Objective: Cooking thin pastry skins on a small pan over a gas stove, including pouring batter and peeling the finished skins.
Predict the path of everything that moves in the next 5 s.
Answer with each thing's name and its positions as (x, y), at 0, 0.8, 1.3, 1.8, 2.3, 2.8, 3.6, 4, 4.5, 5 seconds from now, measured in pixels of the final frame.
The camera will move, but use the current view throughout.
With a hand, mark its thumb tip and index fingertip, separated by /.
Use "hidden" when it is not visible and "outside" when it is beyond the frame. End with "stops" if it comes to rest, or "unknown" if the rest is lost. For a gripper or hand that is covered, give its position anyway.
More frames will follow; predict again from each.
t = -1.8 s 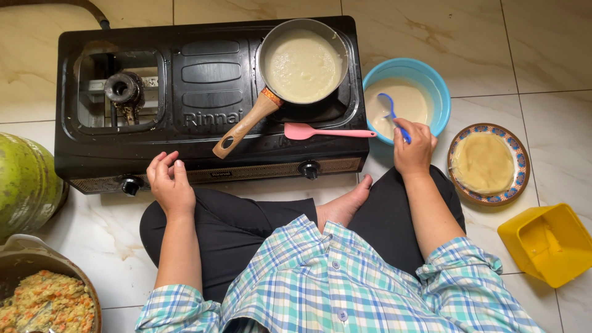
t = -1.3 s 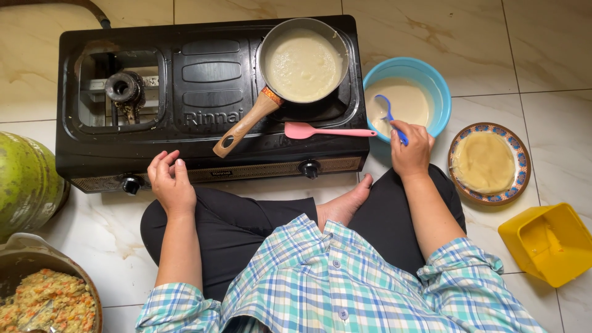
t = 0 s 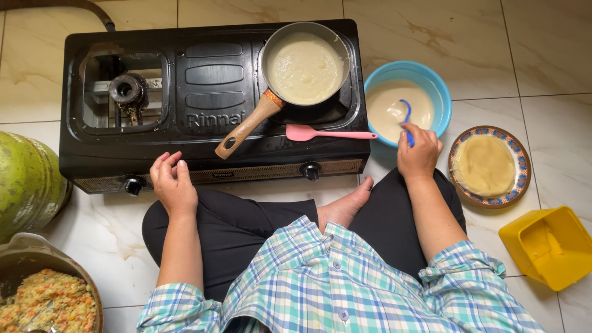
blue plastic ladle: (406, 122) (413, 114) (388, 110) (393, 125) (404, 122) (412, 124) (400, 121) (395, 127) (394, 128) (410, 123)
right hand: (402, 132)/(402, 126) (409, 127)/(408, 119) (387, 127)/(385, 119) (392, 137)/(391, 130) (400, 132)/(400, 127) (406, 133)/(407, 128) (400, 133)/(400, 125) (397, 136)/(395, 132) (392, 138)/(391, 135) (415, 131)/(414, 123)

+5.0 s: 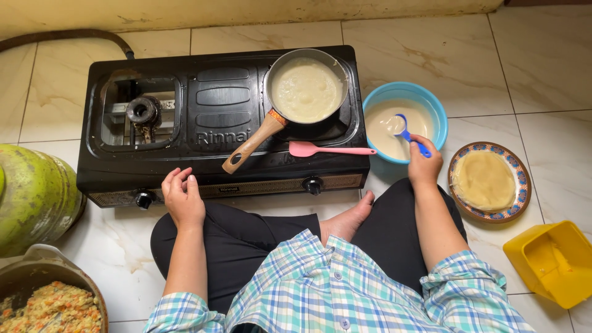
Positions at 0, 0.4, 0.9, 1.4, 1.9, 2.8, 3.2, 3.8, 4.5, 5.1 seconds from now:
blue plastic ladle: (409, 137) (418, 139) (422, 142) (408, 127) stops
pink silicone spatula: (329, 150) (329, 150) (329, 150) (329, 150) (329, 149) (298, 80) (263, 72) (262, 76) (267, 68) (284, 52)
right hand: (413, 144)/(413, 136) (436, 143)/(437, 138) (460, 152)/(457, 152) (454, 156)/(488, 146) (360, 153)/(357, 151) (318, 85)/(314, 85) (280, 56)/(284, 57) (267, 59)/(276, 56) (281, 56)/(290, 51) (311, 48)/(306, 48)

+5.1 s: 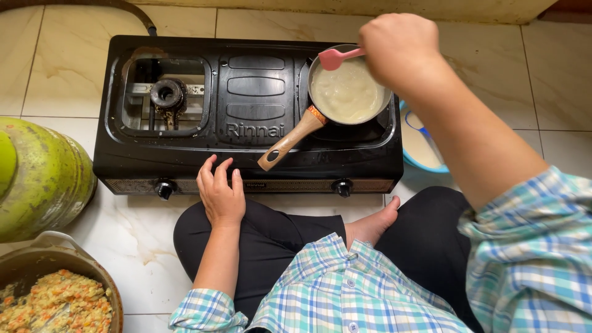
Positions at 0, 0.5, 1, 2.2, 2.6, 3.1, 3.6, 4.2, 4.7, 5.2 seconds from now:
pink silicone spatula: (349, 55) (394, 78) (395, 53) (375, 57) (364, 39) (348, 49) (347, 48) (347, 45) (345, 46) (338, 48)
right hand: (381, 54)/(373, 52) (439, 78)/(421, 72) (425, 57)/(423, 56) (396, 49)/(403, 47) (394, 32)/(392, 38) (370, 39)/(369, 40) (368, 38)/(366, 38) (380, 32)/(375, 35) (375, 31)/(370, 33) (363, 33)/(359, 34)

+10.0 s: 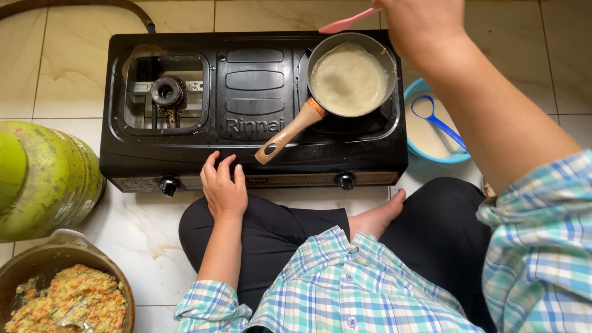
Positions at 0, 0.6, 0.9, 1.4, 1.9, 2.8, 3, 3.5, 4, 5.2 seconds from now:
blue plastic ladle: (443, 128) (443, 128) (443, 128) (444, 129) (448, 124) (426, 124) (455, 128) (440, 122) (427, 125) (439, 126)

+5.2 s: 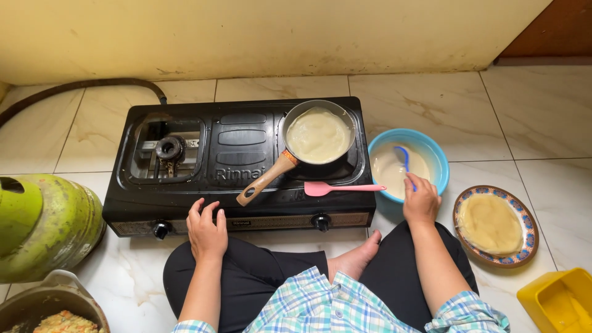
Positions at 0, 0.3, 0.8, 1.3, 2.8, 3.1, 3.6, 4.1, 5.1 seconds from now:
blue plastic ladle: (407, 166) (409, 185) (421, 181) (423, 167) (408, 172) (427, 176) (423, 177) stops
small pan with wooden handle: (318, 133) (318, 133) (318, 133) (318, 133) (318, 133) (318, 133) (317, 129) (320, 128) (315, 121)
left hand: (222, 212)/(218, 204) (221, 212)/(218, 204) (222, 212)/(219, 205) (219, 211)/(216, 203) (219, 211)/(217, 205) (218, 207)/(217, 200) (259, 177)/(257, 178) (275, 182)/(276, 185) (270, 189)/(269, 191)
right hand: (405, 180)/(407, 177) (404, 187)/(409, 193) (413, 185)/(417, 190) (414, 179)/(419, 178) (431, 180)/(422, 178) (457, 182)/(449, 182) (466, 187)/(448, 183) stops

